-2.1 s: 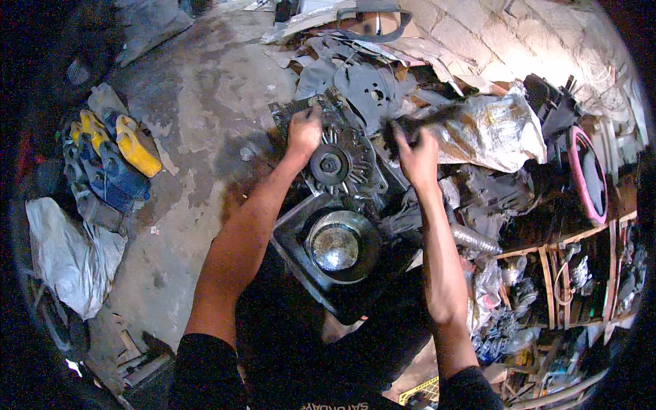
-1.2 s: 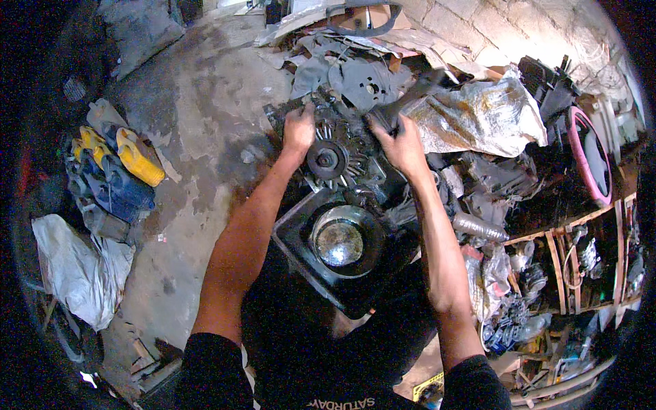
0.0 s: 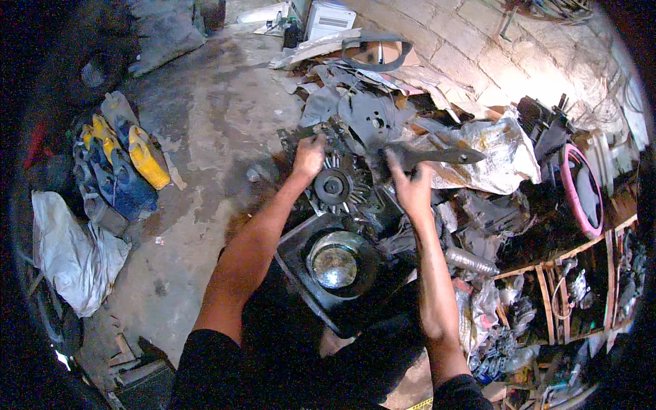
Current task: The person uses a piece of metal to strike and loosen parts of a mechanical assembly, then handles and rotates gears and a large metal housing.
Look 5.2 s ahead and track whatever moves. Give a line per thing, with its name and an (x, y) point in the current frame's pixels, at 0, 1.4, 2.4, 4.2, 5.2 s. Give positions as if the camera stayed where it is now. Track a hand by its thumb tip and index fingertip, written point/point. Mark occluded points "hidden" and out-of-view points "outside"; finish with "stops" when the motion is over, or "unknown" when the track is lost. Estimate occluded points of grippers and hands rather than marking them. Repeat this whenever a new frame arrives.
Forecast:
dark flat-handled brush: (425, 157) (407, 154) (403, 165) (389, 175) (392, 172)
left hand: (322, 133)/(318, 145) (320, 131)/(319, 143) (312, 141)/(317, 147) (355, 148)/(346, 140) (360, 158)/(359, 144)
right hand: (386, 159)/(398, 152) (381, 174)/(390, 167) (383, 176)/(379, 177) (362, 182)/(370, 161) (370, 176)/(377, 162)

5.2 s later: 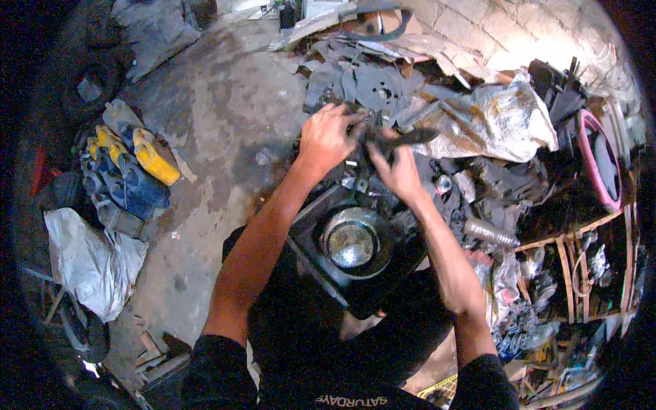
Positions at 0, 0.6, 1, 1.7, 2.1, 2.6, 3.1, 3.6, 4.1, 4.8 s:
dark flat-handled brush: (397, 141) (407, 149) (405, 163) (393, 128) (406, 136) (408, 138) (405, 129) (410, 128) (419, 141) (408, 146)
left hand: (360, 129)/(358, 115) (334, 123)/(332, 117) (336, 124)/(336, 118) (335, 126)/(334, 123) (336, 126)/(342, 122) (342, 130)/(344, 121) (343, 146)/(344, 121) (339, 138)/(346, 121) (331, 150)/(335, 126) (338, 138)/(339, 120)
right hand: (373, 148)/(379, 133) (371, 149)/(377, 134) (375, 158)/(382, 144) (366, 133)/(373, 116) (381, 140)/(386, 120) (381, 149)/(385, 136) (375, 134)/(387, 120) (380, 136)/(388, 125) (390, 135)/(403, 128) (377, 150)/(389, 136)

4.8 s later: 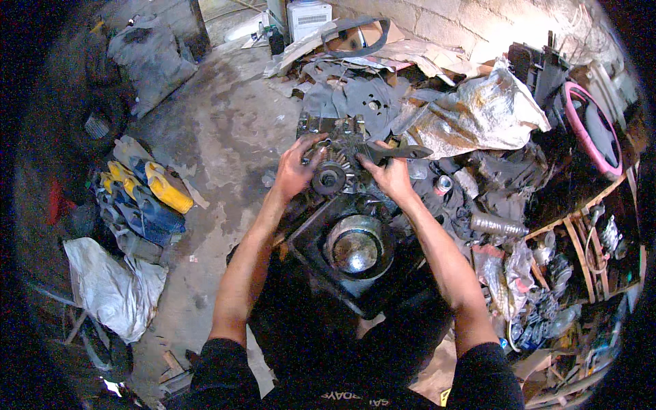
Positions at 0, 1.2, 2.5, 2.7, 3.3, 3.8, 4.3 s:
dark flat-handled brush: (390, 153) (385, 153) (372, 148) (387, 150) (376, 150) (366, 150) (379, 155)
left hand: (325, 154)/(324, 139) (322, 153)/(323, 140) (321, 148)/(324, 137) (315, 143)/(320, 136) (310, 151)/(321, 142) (322, 174)/(326, 144) (327, 166)/(325, 142)
right hand: (362, 160)/(372, 146) (366, 167)/(376, 148) (366, 162)/(373, 151) (360, 162)/(368, 148) (357, 160)/(363, 149) (353, 160)/(355, 143) (373, 163)/(371, 143)

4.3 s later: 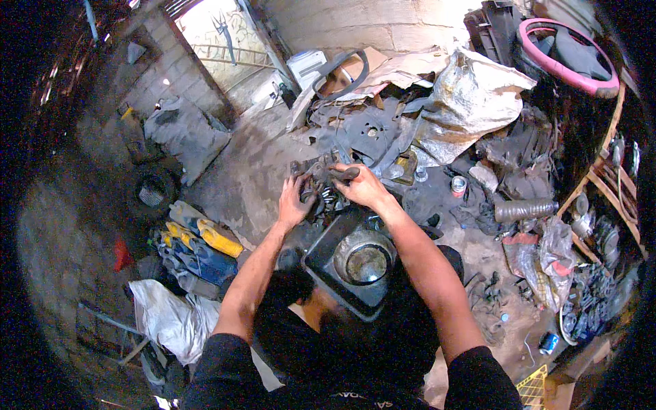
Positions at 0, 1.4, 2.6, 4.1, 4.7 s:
dark flat-handled brush: (341, 175) (359, 196) (349, 184) (356, 184) (353, 180)
left hand: (312, 195)/(305, 177) (322, 196)/(311, 176) (304, 177)/(306, 173) (305, 178)/(308, 177) (313, 179)/(315, 177)
right hand: (337, 183)/(331, 168) (345, 197)/(342, 183) (331, 187)/(330, 175) (337, 190)/(346, 179) (337, 188)/(342, 179)

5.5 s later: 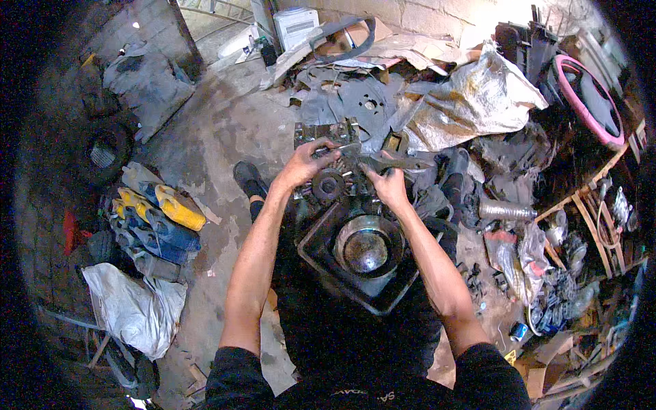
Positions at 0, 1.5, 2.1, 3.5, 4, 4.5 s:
dark flat-handled brush: (391, 164) (380, 159) (400, 166) (386, 154) (377, 170) (374, 162)

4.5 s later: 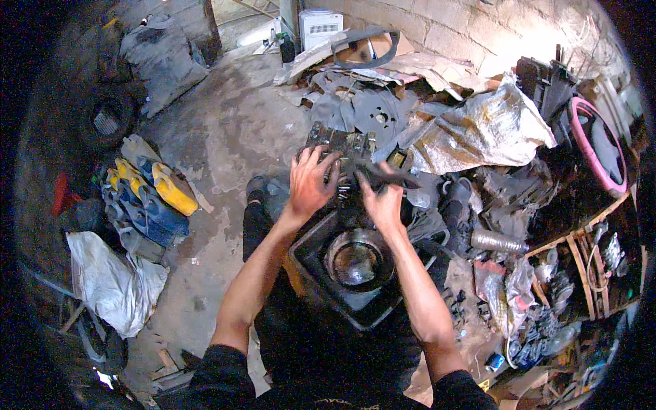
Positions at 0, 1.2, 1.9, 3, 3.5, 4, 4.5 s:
dark flat-handled brush: (382, 176) (387, 154) (385, 173) (393, 179) (382, 188) (404, 186) (406, 179)
left hand: (336, 166)/(337, 152) (325, 156)/(333, 153) (322, 151)/(333, 153) (332, 164)/(331, 153) (332, 160)/(335, 151) stops
right hand: (362, 178)/(372, 165) (363, 165)/(371, 150) (365, 177)/(369, 163) (369, 179)/(380, 167) (373, 195)/(381, 180) (378, 184)/(387, 173) (371, 181)/(383, 167)

